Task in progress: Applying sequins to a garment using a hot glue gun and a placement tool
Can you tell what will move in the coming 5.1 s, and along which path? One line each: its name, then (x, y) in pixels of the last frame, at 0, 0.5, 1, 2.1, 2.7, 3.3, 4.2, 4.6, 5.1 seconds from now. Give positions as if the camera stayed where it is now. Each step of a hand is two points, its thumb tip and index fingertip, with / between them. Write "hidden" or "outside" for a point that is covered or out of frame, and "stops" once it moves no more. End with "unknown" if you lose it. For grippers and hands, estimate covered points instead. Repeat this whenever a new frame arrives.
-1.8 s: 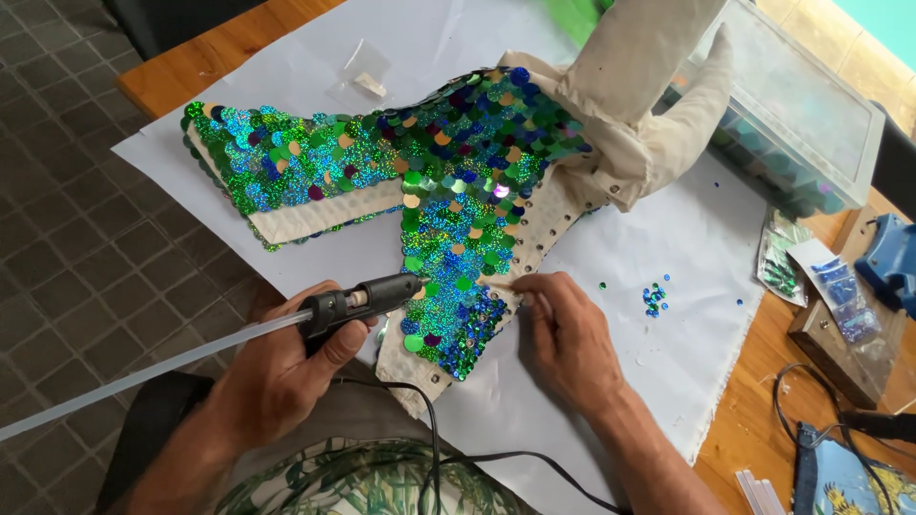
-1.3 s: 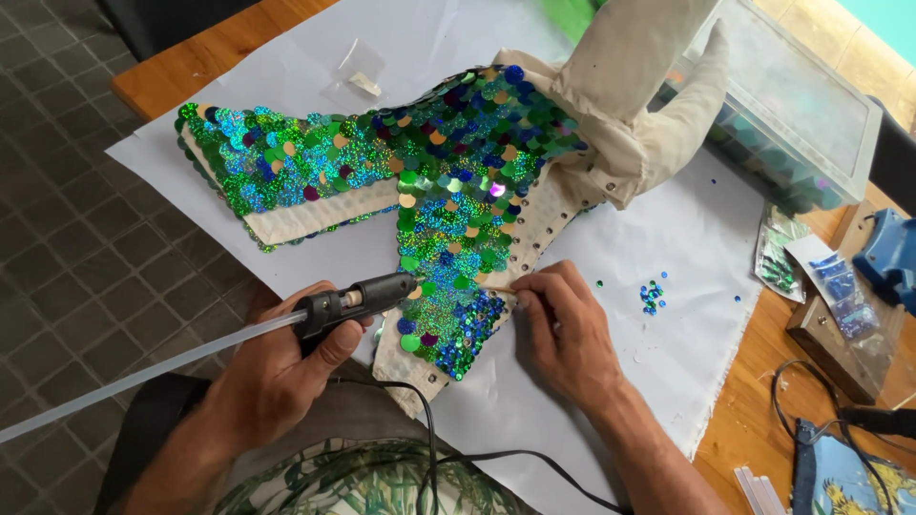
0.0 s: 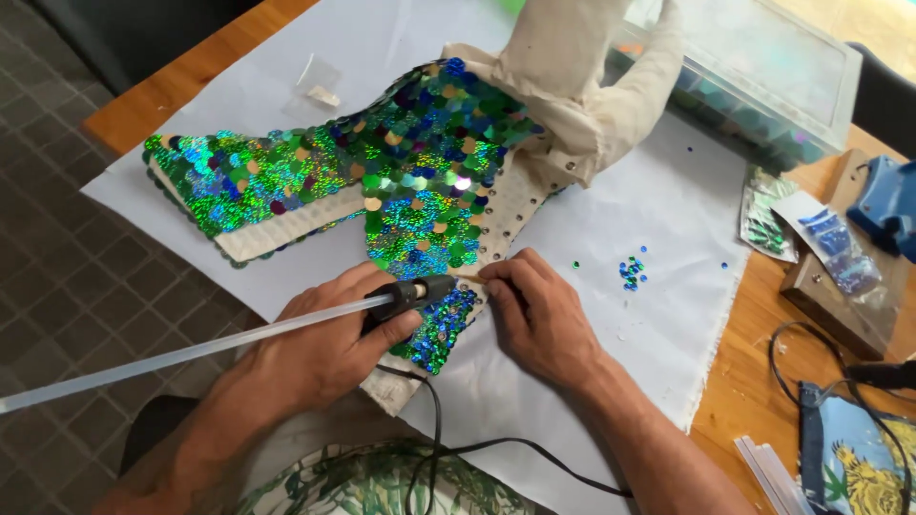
black hot glue gun: (408, 296) (383, 285) (101, 323) (79, 328) (405, 269) (431, 267) (448, 276) (451, 277) (434, 271)
thin wooden placement tool: (477, 279) (561, 251) (503, 276) (586, 246) (684, 294) (682, 296) (666, 297) (667, 299) (626, 280)
left hand: (420, 313)/(395, 314) (392, 306)/(374, 304) (39, 362)/(166, 299) (22, 369)/(168, 336) (410, 290)/(383, 298) (438, 286)/(406, 308) (462, 283)/(393, 313) (463, 280)/(398, 315) (441, 293)/(414, 298)
right hand: (489, 282)/(482, 275) (560, 262)/(552, 242) (491, 280)/(485, 272) (578, 254)/(557, 252) (701, 292)/(684, 288) (672, 292)/(658, 290) (662, 293)/(648, 285) (661, 295)/(646, 287) (619, 280)/(605, 269)

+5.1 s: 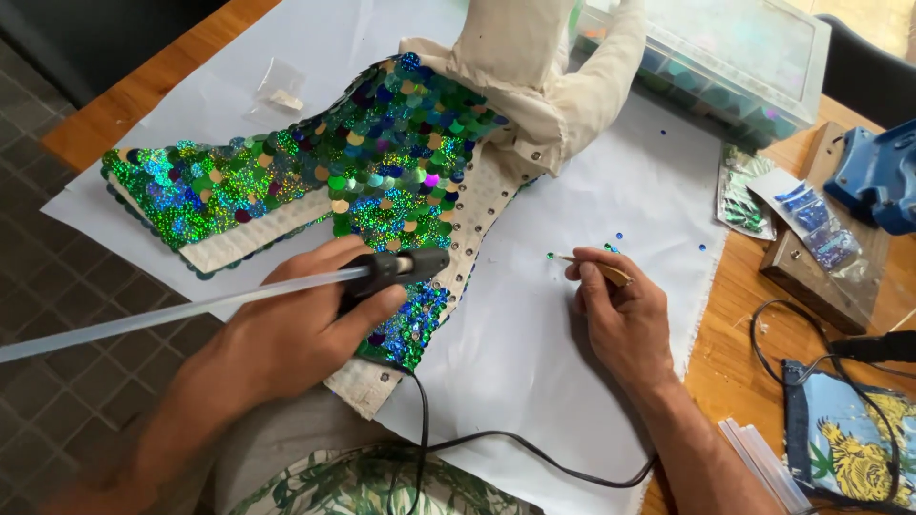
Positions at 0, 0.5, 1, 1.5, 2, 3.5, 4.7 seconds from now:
black hot glue gun: (392, 269) (330, 301) (312, 308) (310, 314) (307, 321) (313, 296) (409, 282)
thin wooden placement tool: (595, 266) (585, 267) (591, 255) (592, 255) (487, 278) (668, 281) (666, 278)
left hand: (399, 291)/(374, 298) (330, 323)/(345, 329) (311, 332)/(335, 339) (308, 338)/(333, 347) (307, 346)/(326, 357) (317, 319)/(327, 333) (414, 297)/(358, 318)
right hand: (588, 267)/(575, 257) (576, 266)/(562, 256) (592, 247)/(577, 253) (594, 246)/(578, 251) (478, 275)/(465, 278) (661, 274)/(656, 280) (655, 270)/(647, 274)

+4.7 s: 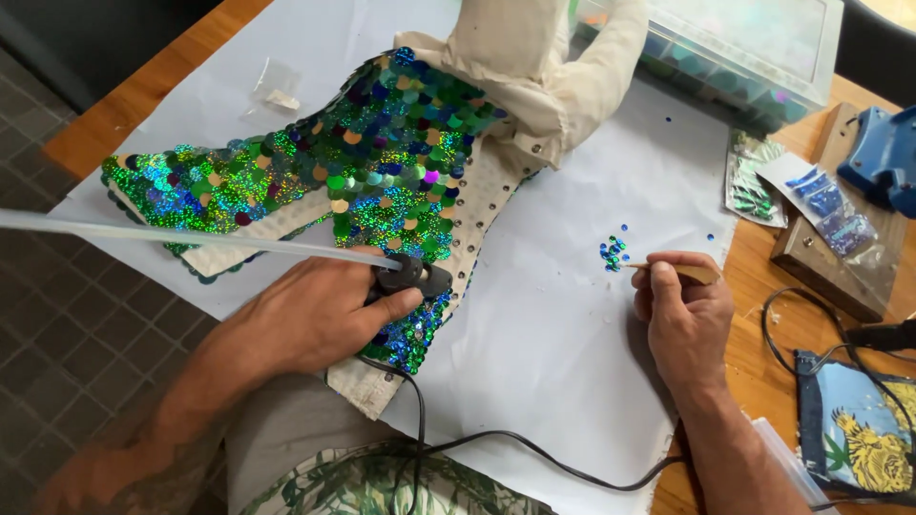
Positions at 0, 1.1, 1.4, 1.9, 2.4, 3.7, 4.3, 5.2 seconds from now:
black hot glue gun: (411, 279) (389, 283) (408, 285) (410, 282) (397, 289) (338, 311) (276, 299) (279, 285)
thin wooden placement tool: (673, 269) (507, 269) (506, 271) (509, 272) (501, 278) (489, 271) (565, 266) (677, 257)
left hand: (416, 295)/(361, 316) (389, 303)/(370, 317) (408, 303)/(386, 309) (417, 300)/(391, 312) (399, 309)/(378, 311) (341, 331)/(313, 353) (285, 322)/(292, 299) (284, 310)/(284, 303)
right hand: (662, 261)/(653, 265) (492, 270)/(487, 271) (497, 267)/(489, 270) (495, 268)/(488, 273) (484, 278)/(474, 276) (479, 272)/(470, 271) (757, 191)/(748, 187) (669, 250)/(662, 251)

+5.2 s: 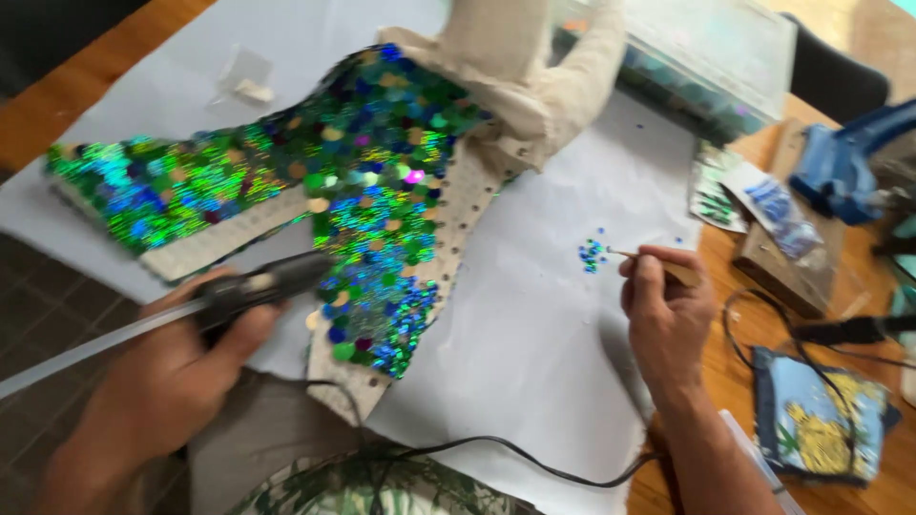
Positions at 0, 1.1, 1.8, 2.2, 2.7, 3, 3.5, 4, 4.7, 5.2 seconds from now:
black hot glue gun: (258, 289) (388, 280) (359, 286) (354, 289) (348, 291) (348, 289) (346, 293) (347, 292) (378, 285) (382, 289)
thin wooden placement tool: (657, 263) (481, 274) (468, 277) (459, 279) (462, 268) (531, 252) (672, 278) (653, 267) (506, 273) (498, 278)
left hand: (264, 316)/(263, 308) (393, 300)/(350, 310) (365, 305)/(342, 321) (361, 309)/(338, 317) (353, 310)/(342, 308) (352, 308)/(334, 328) (347, 316)/(334, 310) (347, 311)/(325, 334) (385, 304)/(360, 306) (391, 310)/(350, 315)
right hand: (649, 256)/(643, 257) (464, 274)/(457, 272) (452, 278)/(444, 275) (445, 281)/(437, 276) (451, 266)/(443, 273) (520, 248)/(511, 251) (660, 270)/(654, 275) (641, 261)/(634, 263) (494, 267)/(486, 273) (482, 277)/(474, 277)

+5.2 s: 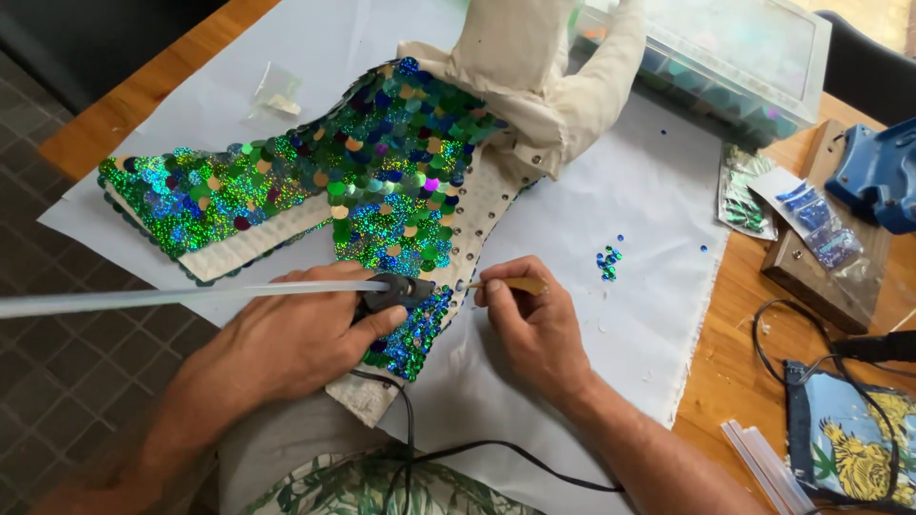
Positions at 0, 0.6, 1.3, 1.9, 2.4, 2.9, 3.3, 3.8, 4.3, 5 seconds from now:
black hot glue gun: (395, 292) (346, 304) (321, 293) (343, 283) (372, 272) (395, 268) (399, 274) (382, 279) (372, 284) (384, 272)
thin wooden placement tool: (508, 283) (472, 283) (606, 254) (663, 279) (625, 268) (502, 270) (496, 271) (477, 271) (471, 272) (491, 261)
left hand: (402, 312)/(365, 317) (352, 321)/(330, 337) (324, 315)/(323, 324) (348, 305)/(343, 325) (375, 288)/(370, 288) (411, 283)/(375, 298) (406, 290)/(363, 312) (390, 297)/(358, 312) (376, 302)/(352, 321) (397, 284)/(369, 299)
right hand: (492, 282)/(485, 282) (455, 283)/(447, 285) (597, 250)/(592, 251) (652, 270)/(640, 274) (614, 264)/(607, 262) (486, 267)/(477, 262) (479, 269)/(470, 262) (461, 278)/(450, 268) (456, 279)/(445, 270) (474, 259)/(463, 254)

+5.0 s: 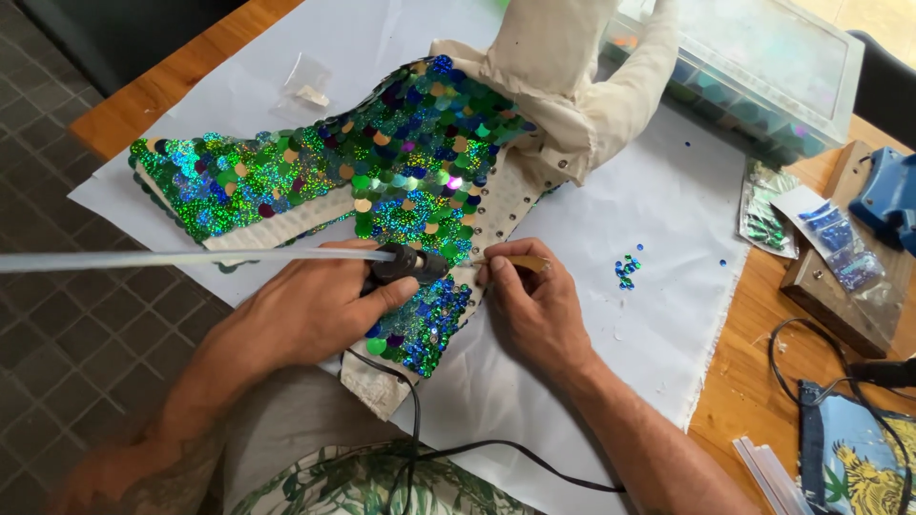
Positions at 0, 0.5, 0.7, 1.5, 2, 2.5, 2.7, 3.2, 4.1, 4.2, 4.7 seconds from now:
black hot glue gun: (406, 265) (412, 267) (405, 270) (398, 276) (419, 264) (423, 266) (424, 267) (378, 283) (327, 304) (318, 304) (285, 365)
thin wooden placement tool: (511, 260) (585, 270) (595, 266) (583, 261) (577, 261) (577, 261) (576, 261) (510, 271) (504, 263) (506, 262) hidden
left hand: (420, 278)/(389, 291) (420, 280)/(385, 297) (412, 286)/(386, 302) (403, 294)/(387, 301) (423, 282)/(390, 299) (436, 287)/(392, 297) (440, 287)/(394, 299) (383, 302)/(353, 319) (334, 323)/(312, 349) (320, 326)/(322, 340) (275, 393)/(296, 401)
right hand: (494, 258)/(483, 252) (568, 260)/(565, 262) (582, 248)/(585, 264) (575, 259)/(567, 268) (570, 252)/(563, 263) (570, 254)/(556, 256) (565, 257)/(554, 257) (497, 272)/(485, 270) (488, 260)/(476, 261) (493, 259)/(479, 260) (482, 295)/(454, 249)

